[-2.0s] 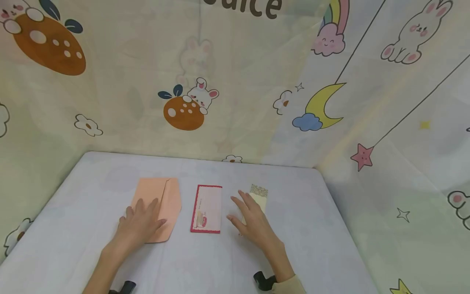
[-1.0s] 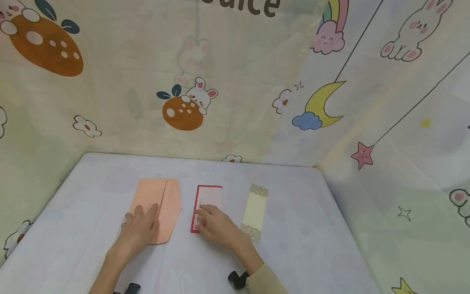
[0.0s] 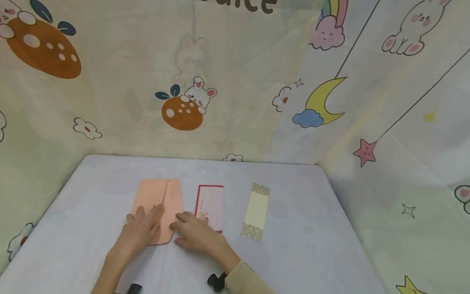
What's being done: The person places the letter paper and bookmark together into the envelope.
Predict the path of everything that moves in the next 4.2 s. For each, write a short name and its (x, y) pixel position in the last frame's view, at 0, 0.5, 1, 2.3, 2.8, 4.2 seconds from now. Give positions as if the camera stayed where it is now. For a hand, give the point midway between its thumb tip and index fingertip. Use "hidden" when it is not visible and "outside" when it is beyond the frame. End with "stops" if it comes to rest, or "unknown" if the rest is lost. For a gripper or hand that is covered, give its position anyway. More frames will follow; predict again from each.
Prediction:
left hand: (160, 216) (160, 224) (158, 233) stops
right hand: (173, 236) (170, 237) (170, 237) (207, 212) (207, 210) (219, 210)

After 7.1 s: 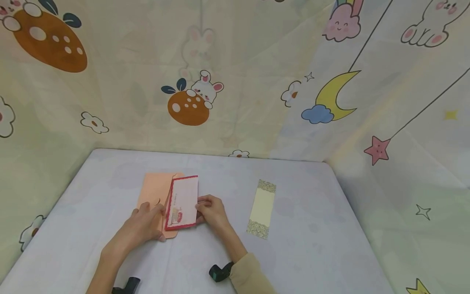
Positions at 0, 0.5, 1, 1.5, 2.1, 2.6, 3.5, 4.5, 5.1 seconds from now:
red-bordered letter paper: (182, 203) (179, 202) (177, 202) (175, 202) (173, 202) (171, 202) (167, 201) hidden hidden
right hand: (196, 204) (191, 204) (187, 205) (185, 205) (180, 205) (175, 205) (169, 206) (171, 206) (190, 205)

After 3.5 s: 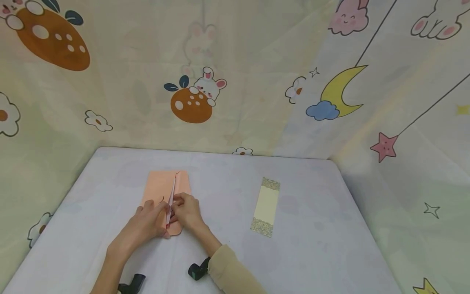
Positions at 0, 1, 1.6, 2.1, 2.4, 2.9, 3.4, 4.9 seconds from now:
right hand: (172, 204) (175, 204) (193, 204) (212, 207) (227, 208) (251, 210) (266, 208) (274, 209)

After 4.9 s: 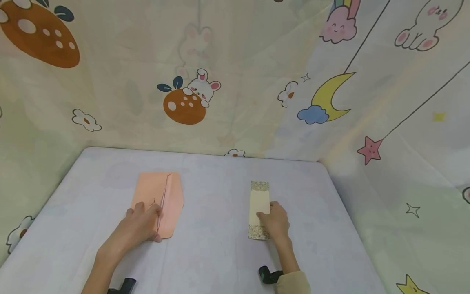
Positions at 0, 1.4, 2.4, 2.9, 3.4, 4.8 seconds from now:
cream bookmark with patterned ends: (259, 210) (253, 209) (234, 208) (224, 206) (215, 205) (192, 206)
right hand: (266, 210) (264, 212) (244, 208) (235, 206) (226, 206) (202, 205)

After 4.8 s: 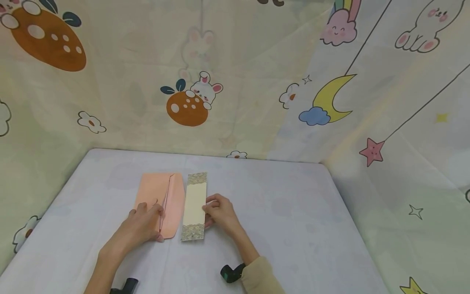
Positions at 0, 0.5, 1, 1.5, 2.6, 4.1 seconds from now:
cream bookmark with patterned ends: (195, 206) (187, 204) (181, 204) (178, 205) (173, 204) (168, 205)
right hand: (204, 206) (196, 204) (191, 203) (188, 203) (180, 205) (170, 209)

